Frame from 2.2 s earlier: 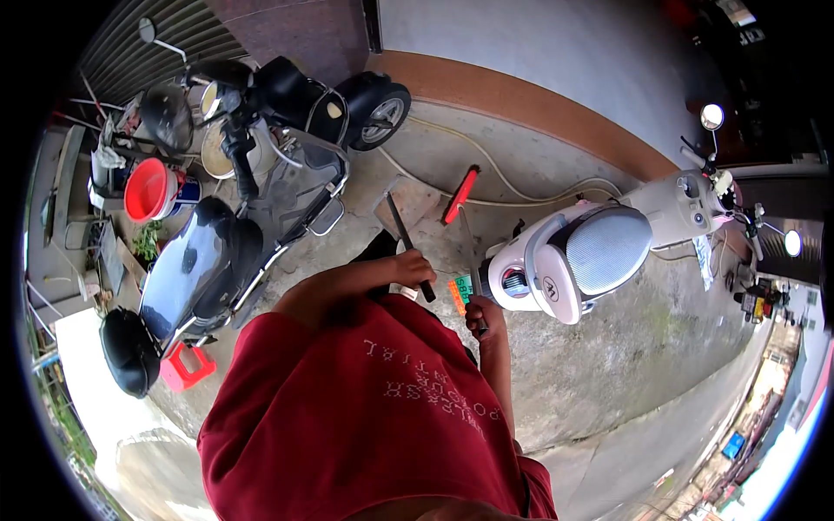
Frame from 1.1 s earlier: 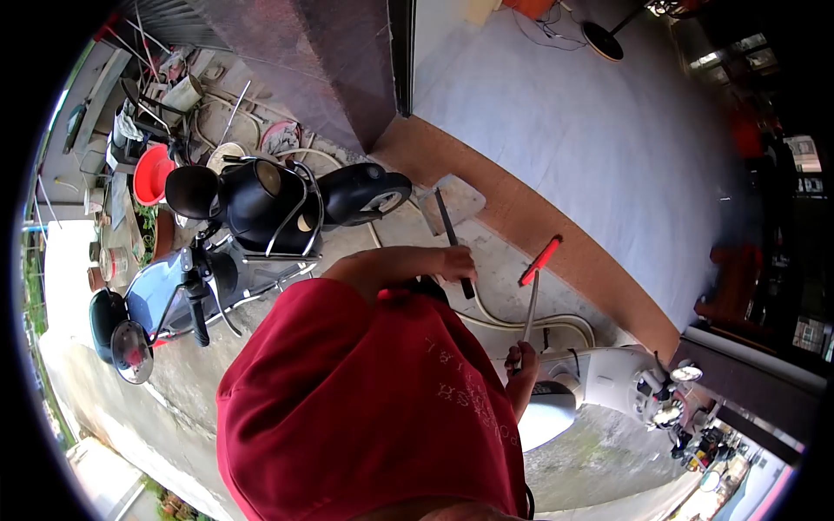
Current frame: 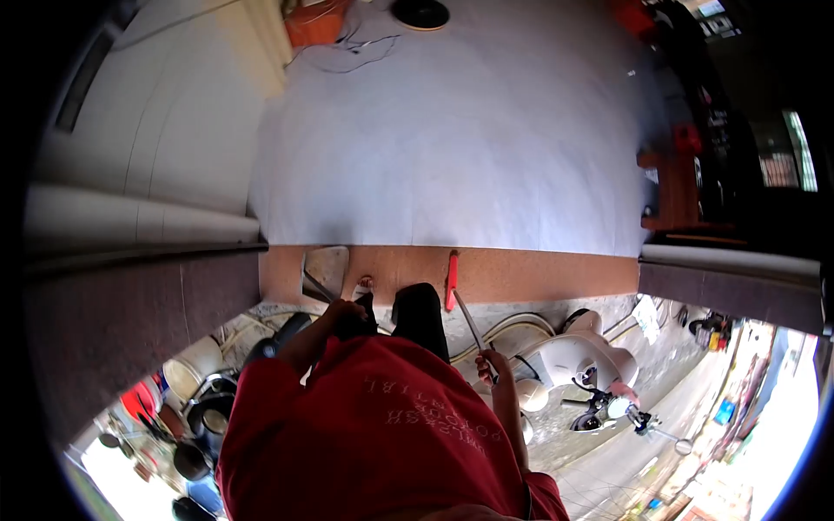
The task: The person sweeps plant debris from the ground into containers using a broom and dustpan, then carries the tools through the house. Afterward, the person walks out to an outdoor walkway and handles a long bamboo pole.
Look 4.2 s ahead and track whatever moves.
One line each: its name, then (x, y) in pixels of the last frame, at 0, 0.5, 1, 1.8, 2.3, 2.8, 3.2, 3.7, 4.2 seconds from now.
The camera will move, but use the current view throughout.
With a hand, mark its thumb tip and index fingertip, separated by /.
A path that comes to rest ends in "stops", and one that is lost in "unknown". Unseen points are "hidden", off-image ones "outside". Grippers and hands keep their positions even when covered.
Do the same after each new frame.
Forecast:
red broom with metal handle: (455, 292) (543, 205) (538, 125) (560, 70) (552, 45) (564, 17) outside outside outside
long-handled metal dustpan: (323, 275) (433, 193) (528, 125) (569, 86) (561, 56) (573, 27) outside outside outside
left hand: (364, 319)/(356, 316) (456, 223)/(447, 221) (524, 140)/(531, 132) (562, 70)/(557, 68) (553, 44)/(548, 45) (564, 16)/(560, 17) outside outside outside
right hand: (481, 350)/(484, 356) (533, 230)/(526, 227) (520, 144)/(521, 150) (724, 73)/(724, 70) (708, 18)/(708, 20) outside outside outside outside

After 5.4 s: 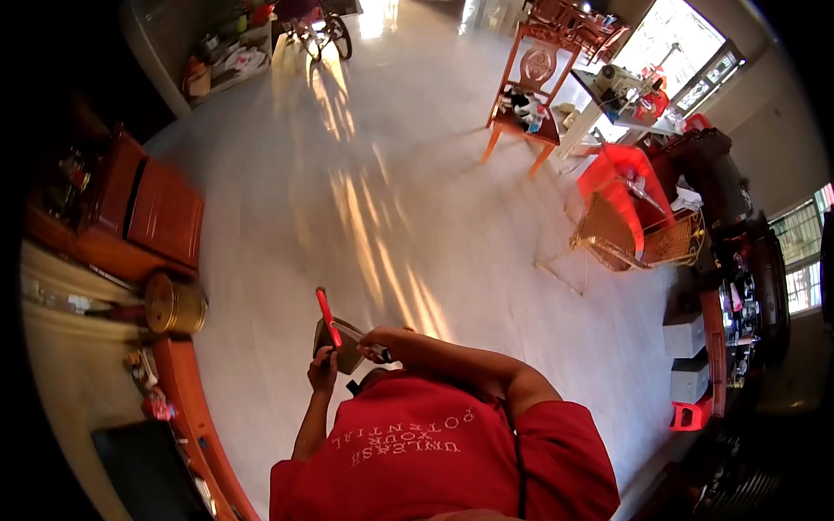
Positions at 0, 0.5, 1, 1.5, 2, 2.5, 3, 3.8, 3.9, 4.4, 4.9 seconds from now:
red broom with metal handle: (335, 326) (389, 159) (444, 150) (438, 106) (447, 75) hidden hidden (559, 45) (566, 43) (593, 54) (622, 57)
long-handled metal dustpan: (336, 346) (300, 238) (317, 145) (351, 71) (382, 37) (432, 17) (475, 11) (544, 16) (548, 19) (576, 29) (606, 36)
left hand: (334, 353)/(330, 347) (301, 244)/(297, 246) (311, 145)/(309, 148) (346, 74)/(344, 76) (380, 39)/(377, 39) (426, 15)/(424, 16) (475, 10)/(474, 10) (540, 14)/(539, 13) (545, 16)/(544, 16) (574, 27)/(573, 26) (603, 34)/(602, 33)
right hand: (367, 355)/(369, 354) (404, 202)/(406, 203) (444, 158)/(445, 157) (449, 109)/(451, 106) (444, 79)/(444, 80) (475, 55)/(473, 58) (496, 43)/(495, 45) (560, 43)/(563, 44) (567, 40)/(569, 40) (591, 49)/(590, 49) (628, 59)/(629, 59)

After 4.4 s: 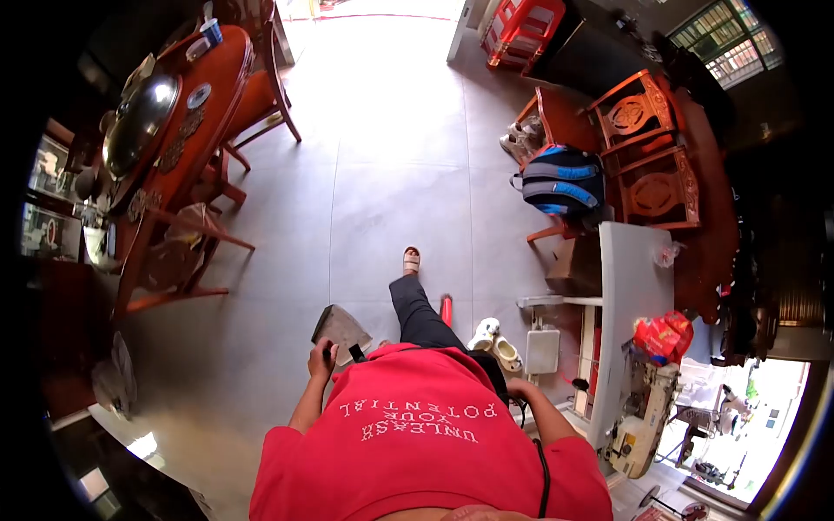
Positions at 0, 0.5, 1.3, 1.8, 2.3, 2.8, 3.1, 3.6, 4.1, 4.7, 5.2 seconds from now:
red broom with metal handle: (446, 313) (455, 234) (463, 144) (440, 72) (419, 26) (408, 7) (408, 1) (392, 1) outside outside outside
long-handled metal dustpan: (339, 332) (335, 229) (340, 132) (336, 81) (335, 49) (334, 23) (336, 19) (338, 11) outside outside (319, 5)
left hand: (336, 347)/(331, 347) (336, 180)/(331, 184) (353, 49)/(349, 50) (350, 6)/(346, 6) outside outside outside outside outside outside outside
right hand: (499, 393)/(505, 399) (512, 207)/(519, 209) (475, 82)/(480, 80) (454, 7)/(455, 6) outside outside outside outside outside outside outside

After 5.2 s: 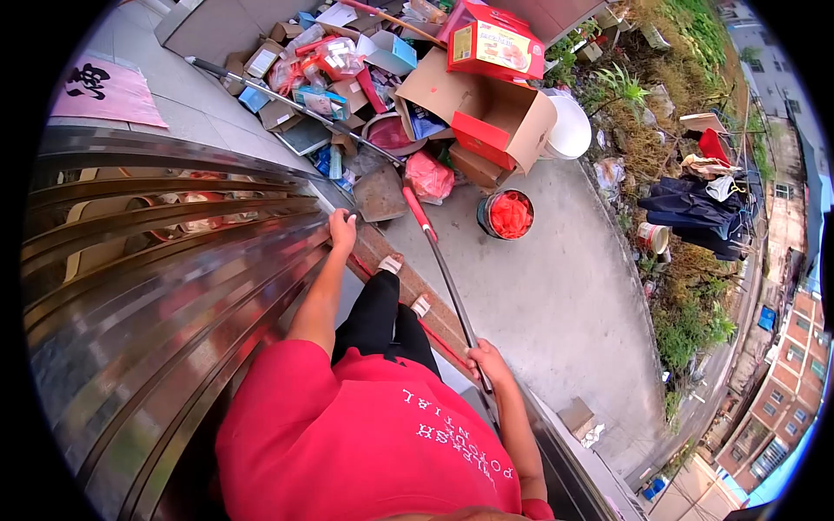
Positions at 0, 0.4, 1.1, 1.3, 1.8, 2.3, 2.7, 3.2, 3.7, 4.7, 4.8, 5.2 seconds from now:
red broom with metal handle: (429, 231) (399, 205) (373, 195) stops
left hand: (354, 217)/(346, 212) (360, 243)/(360, 230) (359, 287)/(359, 286) (372, 291)/(372, 285) (417, 355)/(416, 350) (395, 413)/(394, 409) (389, 436)/(388, 432) (446, 433)/(444, 429) (421, 477)/(424, 474) (423, 455)/(425, 450) stops
right hand: (467, 350)/(470, 350) (382, 239)/(383, 246) (364, 264)/(364, 261) (385, 299)/(388, 296) (412, 390)/(409, 383) (423, 457)/(412, 448) (409, 475)/(402, 470) (322, 473)/(316, 469) outside outside outside outside

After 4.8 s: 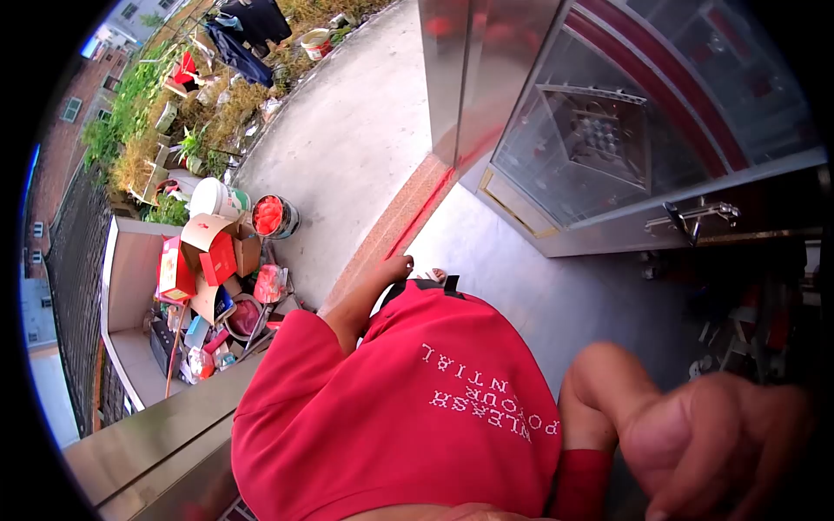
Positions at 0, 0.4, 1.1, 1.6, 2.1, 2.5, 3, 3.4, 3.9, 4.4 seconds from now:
left hand: (410, 270)/(410, 267) (394, 273)/(393, 273) (393, 274)/(393, 272) (391, 264)/(393, 265) (389, 265)/(392, 264) (384, 268)/(386, 267) (382, 294)/(383, 292) (355, 313)/(357, 312) (317, 289)/(320, 288) (314, 280)/(317, 278)

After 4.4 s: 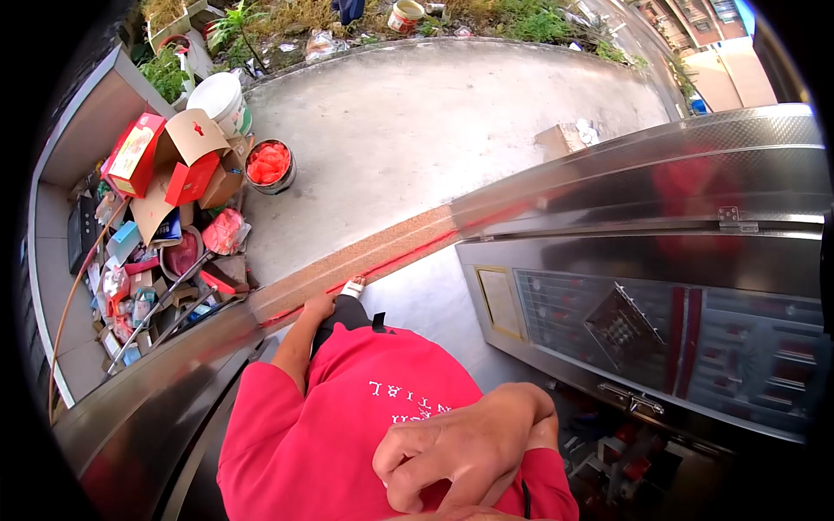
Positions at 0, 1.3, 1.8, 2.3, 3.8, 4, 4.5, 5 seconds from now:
left hand: (333, 307)/(333, 303) (331, 298)/(332, 297) (322, 290)/(321, 290) (339, 282)/(336, 280) (412, 84)/(409, 87) (424, 86)/(420, 89) (468, 43)/(466, 45) (463, 7)/(460, 10)
right hand: (487, 519)/(426, 504) (452, 365)/(456, 366) (445, 330)/(447, 330) (473, 318)/(475, 318) (634, 24)/(639, 18) (634, 13)/(638, 11) outside outside

